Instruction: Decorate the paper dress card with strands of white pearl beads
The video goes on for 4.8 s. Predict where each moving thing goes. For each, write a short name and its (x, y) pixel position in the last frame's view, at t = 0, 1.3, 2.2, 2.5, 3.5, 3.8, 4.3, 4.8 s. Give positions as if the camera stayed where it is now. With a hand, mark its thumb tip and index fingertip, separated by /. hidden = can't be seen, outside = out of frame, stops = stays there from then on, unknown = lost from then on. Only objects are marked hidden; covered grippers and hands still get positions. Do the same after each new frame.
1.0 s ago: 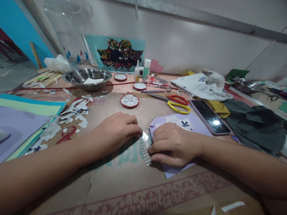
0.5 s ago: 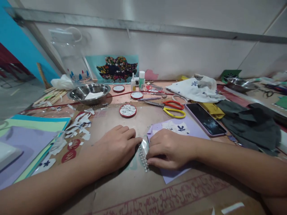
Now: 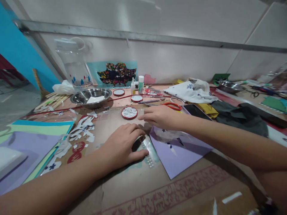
clear plastic strip of white pearl beads: (148, 153) (149, 151) (144, 145) (144, 143) (140, 146) (138, 148) (140, 136) (137, 134)
left hand: (147, 152)/(144, 138) (146, 150)/(143, 136) (147, 148)/(140, 135) (147, 147)/(142, 130) (145, 134)/(143, 141) (145, 135)/(143, 143) (145, 136)/(145, 141) (143, 135)/(142, 139)
right hand: (145, 120)/(139, 120) (152, 116)/(148, 117) (146, 155)/(140, 132) (145, 150)/(141, 131) (145, 141)/(146, 143) (146, 133)/(147, 137) (146, 136)/(147, 136) (152, 132)/(149, 134)

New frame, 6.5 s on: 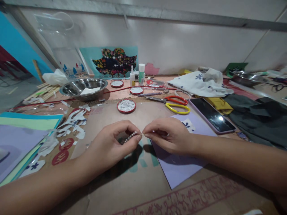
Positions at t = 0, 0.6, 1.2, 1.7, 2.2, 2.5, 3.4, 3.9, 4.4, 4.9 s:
left hand: (139, 135)/(140, 139) (139, 135)/(139, 139) (140, 134)/(140, 139) (140, 132)/(145, 136) (141, 133)/(141, 136) (137, 127)/(138, 126) (138, 129)/(135, 130) (142, 135)/(141, 136) (141, 129)/(138, 134) (139, 129)/(139, 131)
right hand: (146, 135)/(144, 137) (147, 134)/(145, 136) (148, 133)/(145, 136) (149, 132)/(146, 134) (149, 130)/(147, 132) (152, 126)/(144, 129) (151, 125)/(147, 124) (145, 131)/(144, 133) (151, 125)/(144, 126) (148, 130)/(142, 131)

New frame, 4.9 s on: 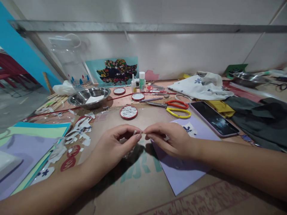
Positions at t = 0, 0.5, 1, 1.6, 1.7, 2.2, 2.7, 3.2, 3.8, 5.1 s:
clear plastic strip of white pearl beads: (132, 145) (132, 146) (132, 145) (134, 143) (134, 143) (135, 145) (134, 145) (140, 144) (138, 144) (136, 146)
left hand: (141, 134)/(142, 137) (140, 135)/(142, 135) (141, 136)/(143, 136) (141, 134)/(145, 129) (141, 134)/(144, 129) (141, 134)/(139, 132) (141, 132)/(138, 131) (142, 133)/(137, 132) (141, 131)/(137, 131) (137, 133)/(138, 125)
right hand: (150, 136)/(144, 137) (149, 133)/(143, 134) (149, 135)/(144, 135) (148, 135)/(144, 136) (148, 135)/(145, 136) (148, 135)/(144, 135) (148, 135)/(143, 136) (148, 136)/(143, 136) (150, 132)/(145, 131) unknown

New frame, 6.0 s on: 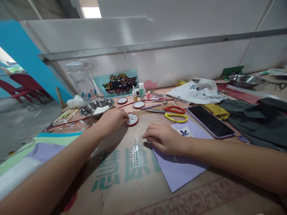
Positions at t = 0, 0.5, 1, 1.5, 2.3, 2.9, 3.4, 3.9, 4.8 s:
tiny white fabric petal: hidden hidden hidden hidden hidden (130, 117) (136, 118) (144, 137) (143, 136)
left hand: (127, 119)/(128, 122) (127, 120)/(128, 124) (130, 117)/(127, 119) (129, 115)/(127, 119) (127, 117)/(126, 120) (130, 118)/(130, 119) (136, 120)/(138, 119) (148, 136)/(147, 136) (146, 136)/(144, 133)

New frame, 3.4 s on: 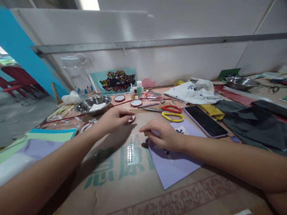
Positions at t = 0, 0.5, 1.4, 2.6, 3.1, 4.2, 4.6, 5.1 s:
tiny white fabric petal: (132, 116) (139, 135) (138, 134) (141, 135) (142, 136) (141, 139) stops
left hand: (132, 118)/(135, 117) (143, 134)/(142, 134) (141, 134)/(139, 131) (141, 135)/(142, 139) (142, 136)/(143, 139) (143, 140)/(144, 143) (144, 138)/(145, 139) (143, 140)/(144, 144)
right hand: (145, 132)/(139, 133) (144, 135)/(140, 134) (141, 136)/(137, 136) (143, 136)/(142, 138) (141, 136)/(142, 136) (142, 142)/(141, 144) (143, 138)/(145, 139) (140, 143)/(143, 140)

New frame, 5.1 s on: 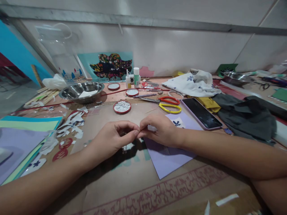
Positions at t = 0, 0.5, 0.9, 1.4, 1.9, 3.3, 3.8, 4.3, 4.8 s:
tiny white fabric petal: (139, 130) (139, 130) (138, 130) (139, 129) (138, 130) (137, 122) (137, 122) (138, 122) (136, 124)
left hand: (140, 131)/(141, 135) (140, 130)/(142, 136) (139, 132)/(140, 137) (140, 130)/(141, 134) (138, 132)/(139, 137) (138, 122)/(137, 125) (139, 122)/(138, 125) (139, 126)/(139, 128) (135, 125)/(137, 127)
right hand: (137, 134)/(140, 131) (136, 135)/(141, 132) (137, 136)/(139, 133) (140, 132)/(139, 132) (139, 134)/(138, 133) (138, 126)/(134, 121) (138, 124)/(135, 123) (140, 121)/(138, 122) (138, 124)/(138, 126)

